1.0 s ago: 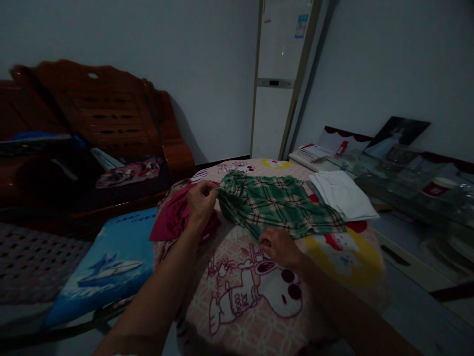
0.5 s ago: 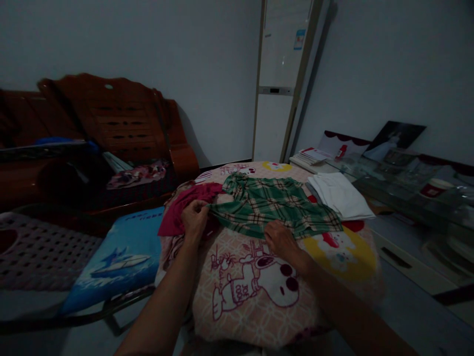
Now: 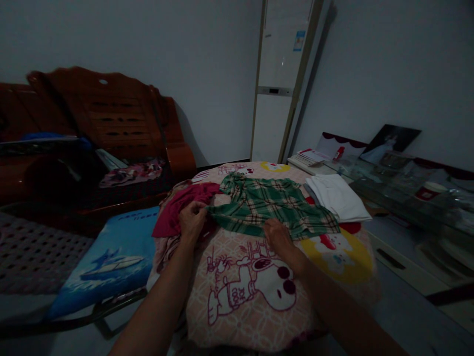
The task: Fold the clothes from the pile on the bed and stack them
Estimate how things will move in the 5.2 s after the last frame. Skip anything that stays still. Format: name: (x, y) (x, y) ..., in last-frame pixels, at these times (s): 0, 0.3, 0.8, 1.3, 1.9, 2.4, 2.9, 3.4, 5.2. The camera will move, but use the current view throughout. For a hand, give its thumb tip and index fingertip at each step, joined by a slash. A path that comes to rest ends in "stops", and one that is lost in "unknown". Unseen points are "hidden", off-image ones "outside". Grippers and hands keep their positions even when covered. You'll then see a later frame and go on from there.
green plaid shirt: (270, 206) (270, 205) (270, 206) (264, 215) (263, 216) stops
left hand: (205, 209)/(207, 208) (205, 210)/(207, 208) (202, 216)/(204, 217) (199, 246)/(198, 249) (212, 224)/(203, 232) (228, 195)/(224, 197) (214, 194)/(209, 194) (214, 189)/(210, 191) unknown
right hand: (266, 228)/(264, 235) (267, 226)/(265, 231) (271, 250)/(270, 251) (277, 270)/(273, 271) (264, 247)/(266, 250) (265, 237)/(267, 238) (266, 237)/(267, 240) (266, 238)/(267, 241) (243, 257)/(241, 259)

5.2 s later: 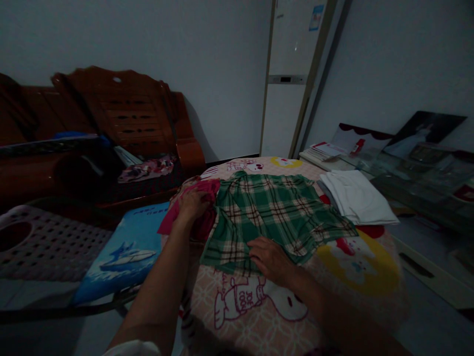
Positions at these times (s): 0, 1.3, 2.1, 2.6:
right hand: (252, 258)/(249, 260) (248, 256)/(249, 261) (349, 226)/(351, 227) (343, 222)/(344, 223)

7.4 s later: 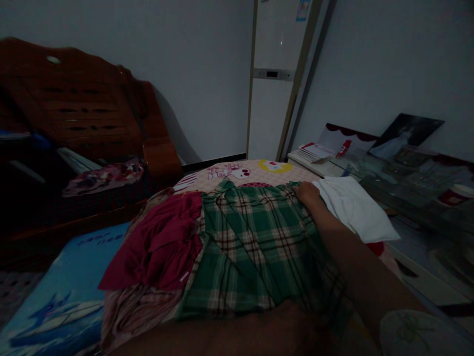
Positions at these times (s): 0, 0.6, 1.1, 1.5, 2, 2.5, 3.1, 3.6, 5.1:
green plaid shirt: (261, 247) (266, 245) (264, 244) (268, 244) (273, 251) (274, 250) (274, 251) (272, 253) (275, 256)
right hand: (296, 189)/(300, 189) (302, 180)/(303, 179) (292, 212)/(291, 210) (310, 245)/(307, 242) (295, 252)/(293, 253) (295, 251)/(292, 251) (295, 252)/(293, 252) (295, 252)/(292, 253) (238, 322)/(239, 328)

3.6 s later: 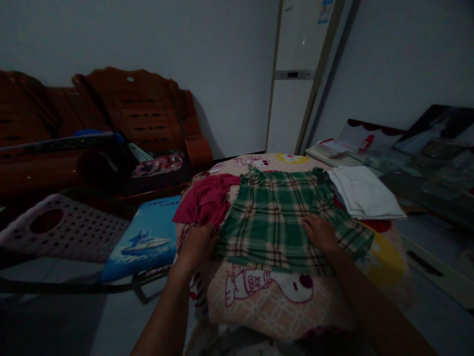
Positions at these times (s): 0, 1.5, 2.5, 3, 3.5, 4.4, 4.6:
left hand: (214, 234)/(213, 237) (220, 244)/(213, 248) (233, 194)/(229, 193) (232, 195)/(231, 194) (241, 181)/(237, 180) (226, 178)/(226, 178) (226, 179)/(226, 177)
right hand: (304, 221)/(302, 223) (257, 257)/(257, 261) (250, 267)/(252, 269) (249, 267)/(251, 268) (258, 246)/(260, 248) (275, 213)/(275, 202) (275, 213)/(275, 202)

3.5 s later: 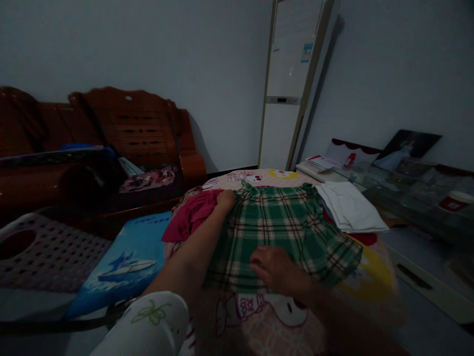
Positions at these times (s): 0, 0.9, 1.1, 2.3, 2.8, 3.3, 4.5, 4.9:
green plaid shirt: (274, 230) (270, 237) (269, 237) (269, 237) (269, 240) (268, 240) (274, 239) (274, 239)
left hand: (235, 197)/(231, 196) (219, 194)/(220, 194) (219, 195)/(220, 193) (237, 177)/(236, 178) (239, 197)/(236, 198) (244, 192)/(242, 189) (262, 187)/(264, 185) (272, 192)/(273, 191)
right hand: (252, 265)/(254, 268) (268, 229)/(269, 217) stops

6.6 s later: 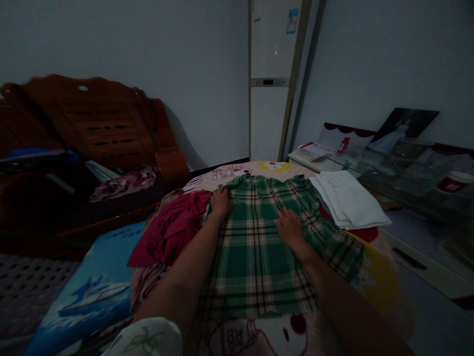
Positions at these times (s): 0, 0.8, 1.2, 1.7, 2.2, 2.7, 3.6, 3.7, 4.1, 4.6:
left hand: (226, 197)/(228, 192) (254, 195)/(255, 187) (246, 199)/(241, 192) (245, 206)/(241, 196) stops
right hand: (276, 220)/(278, 212) (277, 218)/(286, 210) (281, 217)/(290, 209) (298, 209)/(292, 206) (315, 240)/(306, 225) (356, 241)/(353, 240) (364, 257)/(367, 259) (365, 259)/(368, 261) (349, 269)/(350, 274) (338, 288)/(332, 285)

